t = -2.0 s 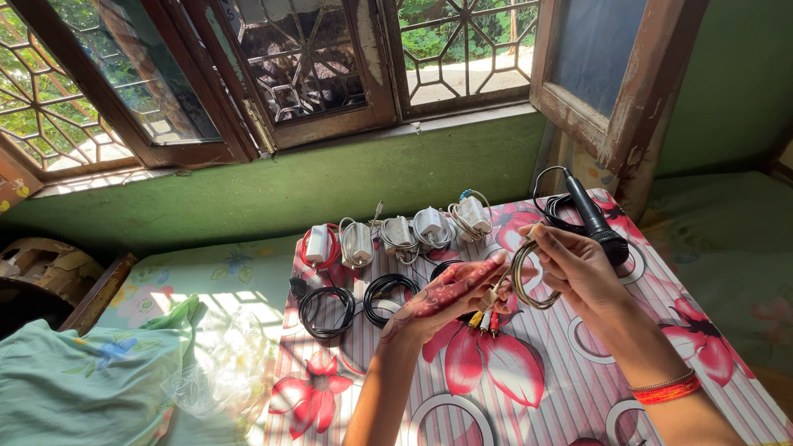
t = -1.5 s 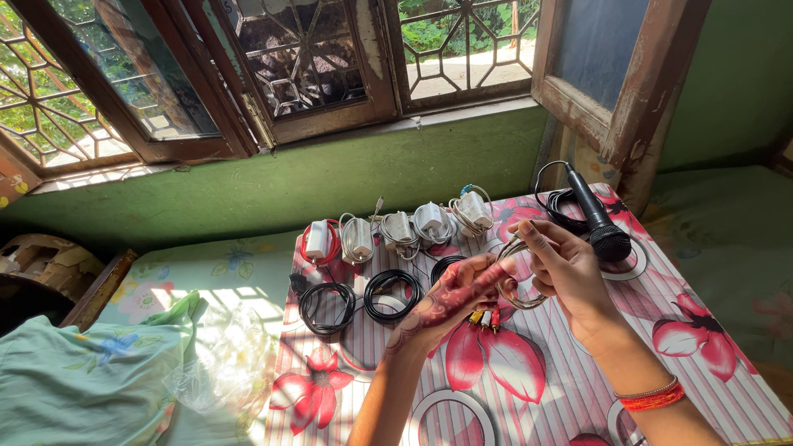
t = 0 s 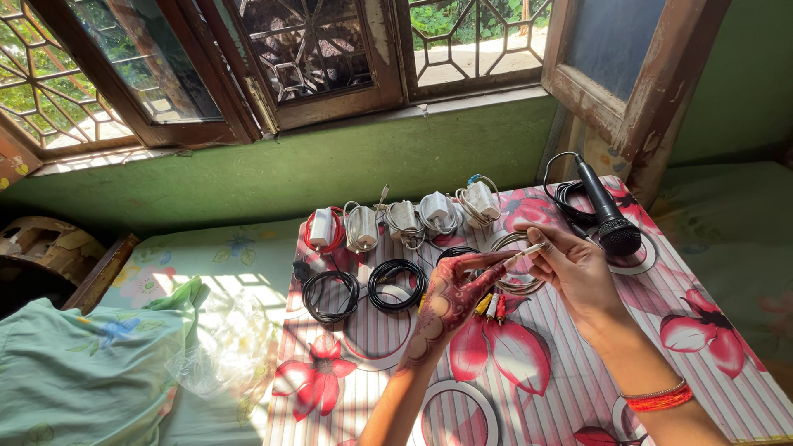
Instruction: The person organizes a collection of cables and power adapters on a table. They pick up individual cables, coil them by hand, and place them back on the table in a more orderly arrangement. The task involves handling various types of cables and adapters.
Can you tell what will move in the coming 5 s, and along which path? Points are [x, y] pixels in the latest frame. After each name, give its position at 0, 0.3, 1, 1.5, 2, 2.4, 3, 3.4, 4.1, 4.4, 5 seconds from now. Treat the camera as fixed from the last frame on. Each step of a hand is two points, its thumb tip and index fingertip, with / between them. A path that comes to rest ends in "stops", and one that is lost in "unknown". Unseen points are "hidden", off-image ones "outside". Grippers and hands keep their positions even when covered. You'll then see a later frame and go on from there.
gold braided USB cable: [518, 263] [506, 261] [503, 251] [519, 260] [500, 279] [498, 260] [507, 260] [509, 257] [509, 251] [506, 248] [504, 276]
left hand: [507, 266]/[514, 253] [493, 263]/[494, 251] [484, 257]/[486, 233] [481, 244]/[490, 254] [476, 250]/[488, 264] [481, 260]/[486, 234] [463, 244]/[478, 231] [479, 254]/[483, 230] [488, 248]/[493, 223] [483, 245]/[493, 238] [483, 261]/[491, 258]
right hand: [535, 236]/[520, 232] [538, 229]/[508, 233] [536, 231]/[517, 234] [532, 236]/[514, 236] [521, 245]/[505, 241] [528, 240]/[512, 233] [534, 241]/[515, 238] [535, 237]/[520, 236] [538, 235]/[523, 232] [540, 233]/[522, 234] [533, 247]/[514, 245]

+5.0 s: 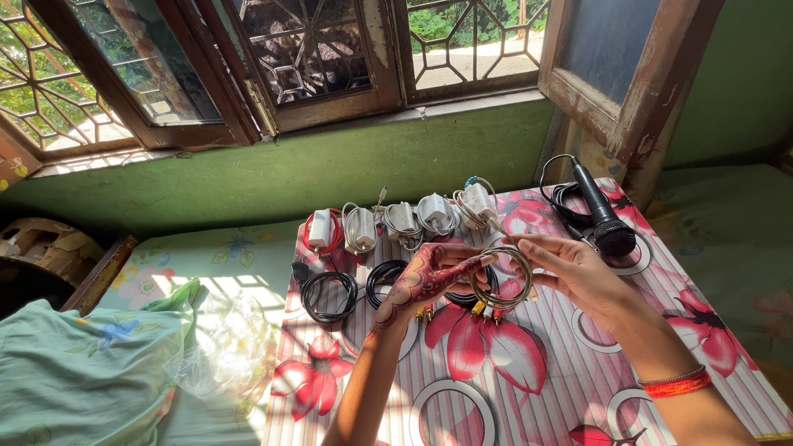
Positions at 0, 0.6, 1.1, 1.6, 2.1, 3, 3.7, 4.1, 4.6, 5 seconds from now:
gold braided USB cable: [501, 276] [500, 284] [499, 276] [499, 269] [502, 262] [526, 227] [521, 197] stops
left hand: [480, 261]/[487, 258] [480, 267]/[491, 262] [478, 260]/[488, 256] [483, 269]/[491, 252] [487, 256]/[487, 237] [514, 228]/[507, 212] [511, 194]/[517, 180] [510, 188]/[518, 182] [515, 190]/[518, 182] [511, 189]/[512, 176]
right hand: [529, 247]/[510, 245] [532, 254]/[521, 241] [526, 260]/[509, 242] [527, 253]/[509, 234] [528, 247]/[516, 238] [545, 224]/[544, 202] [527, 207]/[540, 183] [528, 211]/[534, 197] stops

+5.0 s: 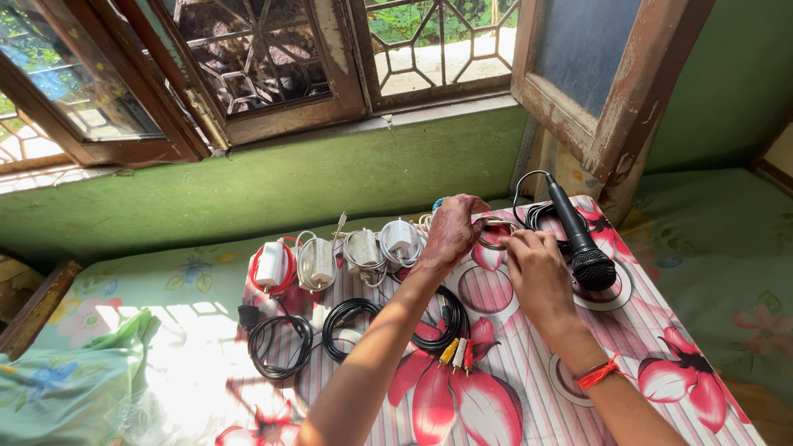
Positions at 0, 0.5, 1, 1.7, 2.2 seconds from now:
left hand: [483, 221]/[484, 207] [348, 236]/[369, 201] [330, 274]/[345, 235] [333, 257]/[351, 222] [261, 278]/[273, 240]
right hand: [506, 253]/[503, 238] [584, 216]/[540, 194] [576, 242]/[537, 213] [599, 240]/[557, 213] [649, 237]/[599, 209]

